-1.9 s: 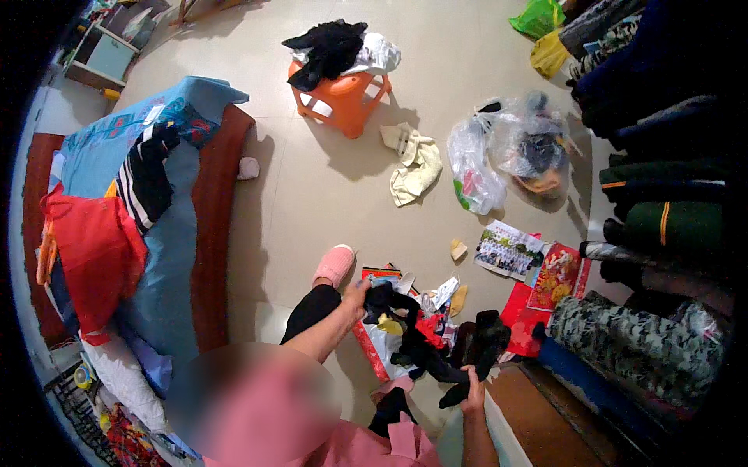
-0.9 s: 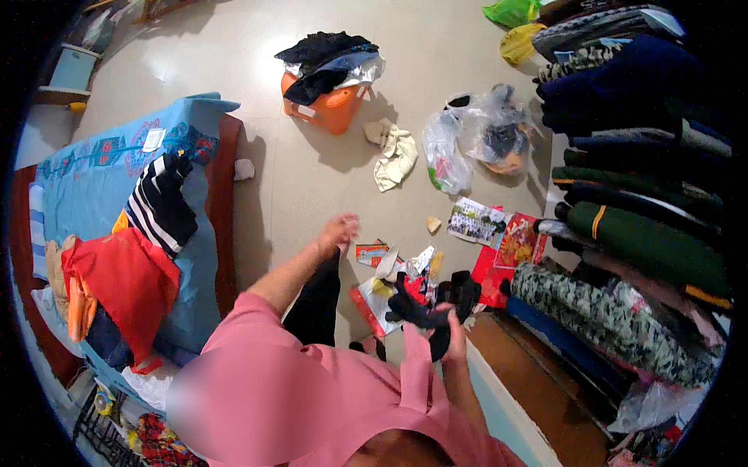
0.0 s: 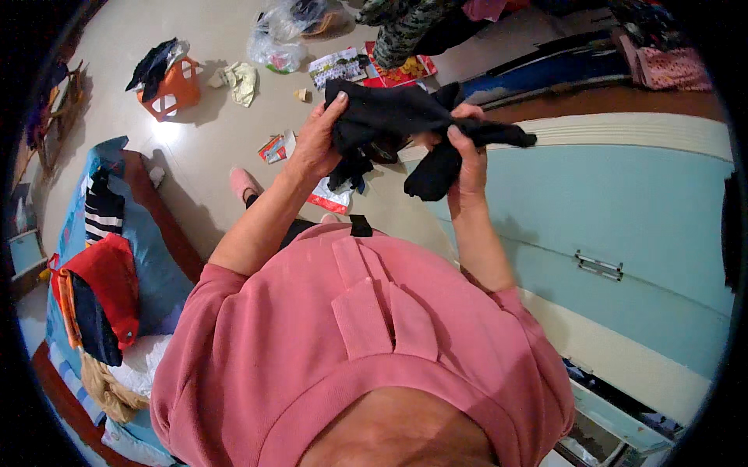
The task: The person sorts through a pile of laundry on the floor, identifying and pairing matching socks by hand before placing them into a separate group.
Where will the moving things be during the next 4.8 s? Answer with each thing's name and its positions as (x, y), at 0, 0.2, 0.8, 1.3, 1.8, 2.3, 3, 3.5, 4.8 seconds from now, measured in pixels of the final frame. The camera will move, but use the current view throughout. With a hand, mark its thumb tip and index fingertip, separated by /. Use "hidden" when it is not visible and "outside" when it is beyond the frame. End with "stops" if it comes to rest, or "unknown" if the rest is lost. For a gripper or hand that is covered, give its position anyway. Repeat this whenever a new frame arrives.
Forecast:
black sock with gray patches: (435, 170) (456, 189) (444, 189) (462, 191) (484, 185) (486, 175) (491, 175) (478, 176) (409, 176)
charcoal gray sock: (392, 110) (412, 114) (381, 113) (381, 97) (281, 98) (371, 182) (334, 142) (334, 146) (329, 171)
black sock with white logo: (497, 133) (520, 169) (414, 166) (423, 150) (457, 150) (454, 120) (426, 103) (399, 109) (375, 124)
left hand: (345, 98)/(355, 96) (359, 103)/(372, 100) (309, 86)/(325, 79) (291, 78)/(302, 63) (298, 74)/(309, 64) (384, 129)/(390, 126) (327, 84)/(334, 87) (348, 88)/(354, 89) (347, 120)/(350, 117)
right hand: (450, 131)/(456, 117) (471, 156)/(485, 141) (461, 145)/(472, 120) (483, 159)/(486, 160) (526, 131)/(512, 117) (534, 119)/(510, 107) (538, 130)/(521, 122) (489, 128)/(502, 118) (412, 118)/(402, 111)

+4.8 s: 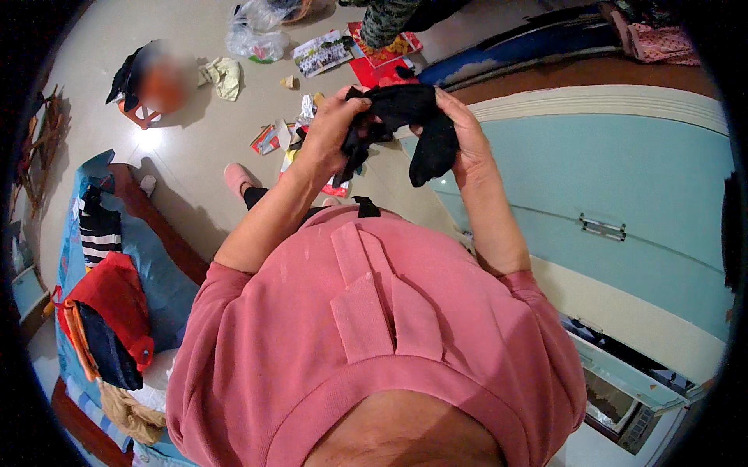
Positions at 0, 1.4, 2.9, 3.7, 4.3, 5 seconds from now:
black sock with gray patches: (432, 152) (414, 158) (390, 134) (402, 132) (424, 186) (458, 158)
charcoal gray sock: (351, 152) hidden hidden hidden (341, 152) (282, 124)
black sock with white logo: (395, 103) (380, 109) (367, 96) (382, 91) (370, 107) (355, 83)
left hand: (366, 100)/(367, 96) (363, 101)/(366, 86) (363, 88)/(348, 89) (386, 104)/(386, 94) (353, 90)/(369, 91) (260, 76)/(264, 77)
right hand: (433, 96)/(421, 89) (399, 100)/(388, 102) (390, 106)/(384, 80) (408, 88)/(400, 70) (386, 111)/(366, 120) (460, 83)/(448, 94)

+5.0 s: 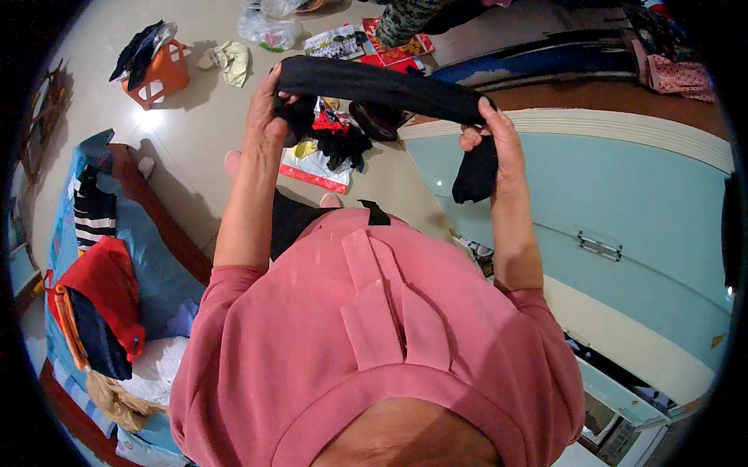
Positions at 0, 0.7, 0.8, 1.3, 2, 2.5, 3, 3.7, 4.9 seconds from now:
black sock with gray patches: (476, 173) (491, 147) (487, 145) (458, 100) (458, 108) (473, 123) (432, 116) (432, 113) (425, 97)
charcoal gray sock: (297, 119) (344, 140) (353, 145) (400, 169) hidden hidden (392, 174) (366, 176) (373, 152)
black sock with white logo: (380, 85) (305, 74) (323, 89) (452, 178) (403, 127) (395, 132) (401, 169) (387, 158) (368, 164)
left hand: (278, 66)/(283, 68) (296, 46)/(309, 46) (332, 67)/(334, 70) (441, 122)/(437, 96) (423, 121)/(421, 114) (436, 146)/(429, 114) (415, 121)/(426, 115) (410, 121)/(415, 105) (360, 90)/(370, 85)
right hand: (486, 99)/(472, 107) (519, 96)/(496, 91) (522, 95)/(498, 88) (489, 89)/(490, 68) (472, 112)/(476, 85) (484, 107)/(485, 89) (458, 119)/(450, 100) (465, 116)/(457, 97) (490, 105)/(493, 90)

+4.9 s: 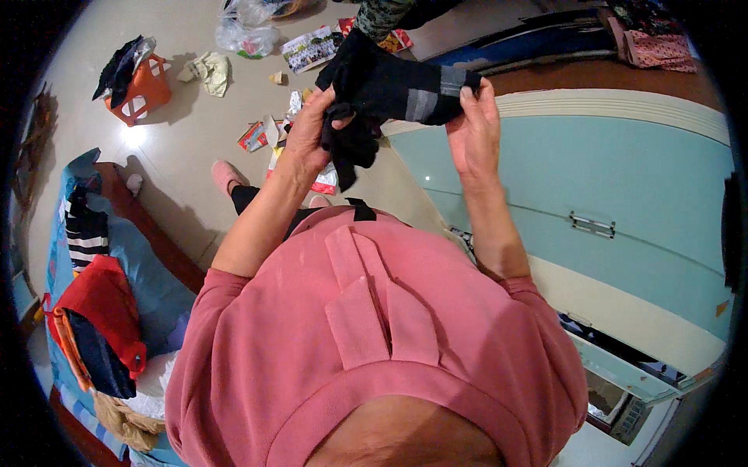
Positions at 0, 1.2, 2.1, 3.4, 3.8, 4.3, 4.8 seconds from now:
black sock with gray patches: (400, 86) (443, 113) (450, 109) (514, 140) (401, 193) (421, 163) (418, 164)
charcoal gray sock: (353, 146) (307, 135) (335, 165) (301, 157) (299, 191) (301, 181) (308, 168)
black sock with white logo: (348, 158) (346, 124) (339, 147) (273, 143) (288, 166) (308, 195) (313, 179)
plain black sock: hidden hidden hidden hidden (364, 188) (404, 114) (385, 127)
left hand: (335, 86)/(344, 80) (381, 153)/(391, 146) (354, 127)/(352, 104) (297, 121)/(303, 115) (378, 186)/(375, 184) (285, 149)/(292, 148) (288, 133)/(300, 129)
right hand: (466, 88)/(467, 73) (496, 90)/(511, 74) (500, 75)/(496, 65) (539, 114)/(530, 108) (380, 161)/(372, 168) (416, 133)/(410, 121) (408, 129)/(409, 105)

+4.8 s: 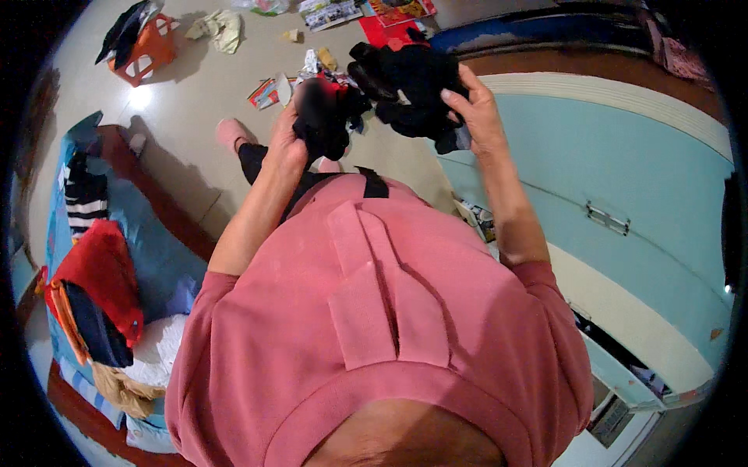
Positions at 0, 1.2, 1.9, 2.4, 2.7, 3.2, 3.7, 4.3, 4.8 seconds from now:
black sock with gray patches: (446, 131) (434, 172) (467, 161) (500, 178) (516, 181) (478, 188) (463, 150) (423, 123) (347, 113)
charcoal gray sock: (321, 126) hidden hidden (284, 74) stops
black sock with white logo: (325, 138) (289, 115) stops
plain black sock: (415, 88) (403, 142) (452, 141) (482, 152) (484, 143) (432, 182) (384, 150) (359, 134) (356, 138)
left hand: (306, 85)/(321, 82) (370, 129)/(381, 105) (337, 90)/(336, 84) (446, 133)/(449, 124) (435, 113)/(438, 104) (414, 177)/(407, 172) (311, 171)/(317, 159) (300, 179)/(294, 173) (364, 148)/(354, 132)
right hand: (440, 92)/(442, 68) (405, 145)/(400, 132) (463, 135)/(456, 119) (510, 138)/(500, 112) (521, 148)/(504, 115) (454, 176)/(440, 162) (443, 125)/(433, 120) (412, 90)/(409, 87) (358, 142)/(356, 140)

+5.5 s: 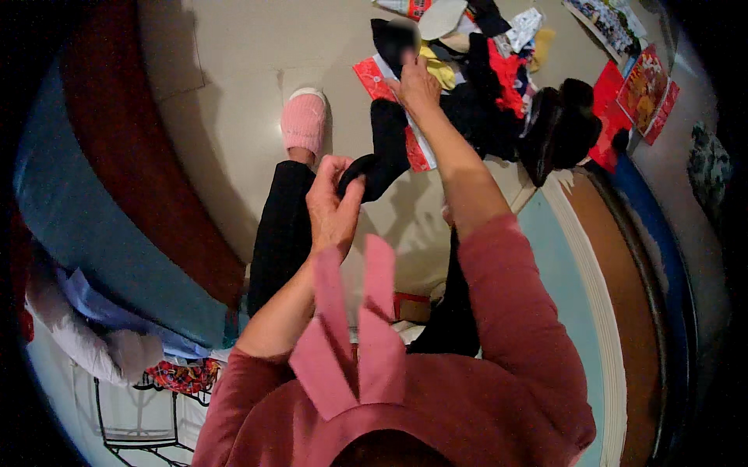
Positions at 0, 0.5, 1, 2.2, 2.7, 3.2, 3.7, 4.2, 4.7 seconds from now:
black sock with gray patches: (463, 111) (467, 123) (513, 213) (539, 180) (518, 211) (538, 200) (509, 157) stops
black sock with white logo: (395, 44) (453, 71) (502, 143) (432, 165) (455, 199) (457, 203) (428, 179) (434, 170) (442, 186)
plain black sock: (381, 152) (363, 142) (403, 142) (408, 145) (433, 169) (433, 174) (417, 159) (424, 153) (423, 163)
olive green sock: hidden hidden hidden (477, 154) (477, 154) (477, 154) (455, 135) (534, 113) (555, 161)
left hand: (361, 177)/(356, 170) (361, 150)/(358, 138) (389, 147)/(405, 122) (416, 161)/(410, 147) (455, 199)/(468, 181) (461, 204)/(465, 193) (421, 193)/(412, 186) (432, 185)/(422, 173) (456, 209)/(457, 190)
right hand: (394, 82)/(410, 63) (484, 87)/(482, 70) (541, 155)/(531, 128) (594, 195)/(576, 173) (533, 210)/(532, 190) (504, 209)/(515, 200) (464, 139)/(465, 121) (568, 134)/(565, 123) (545, 188)/(554, 178)

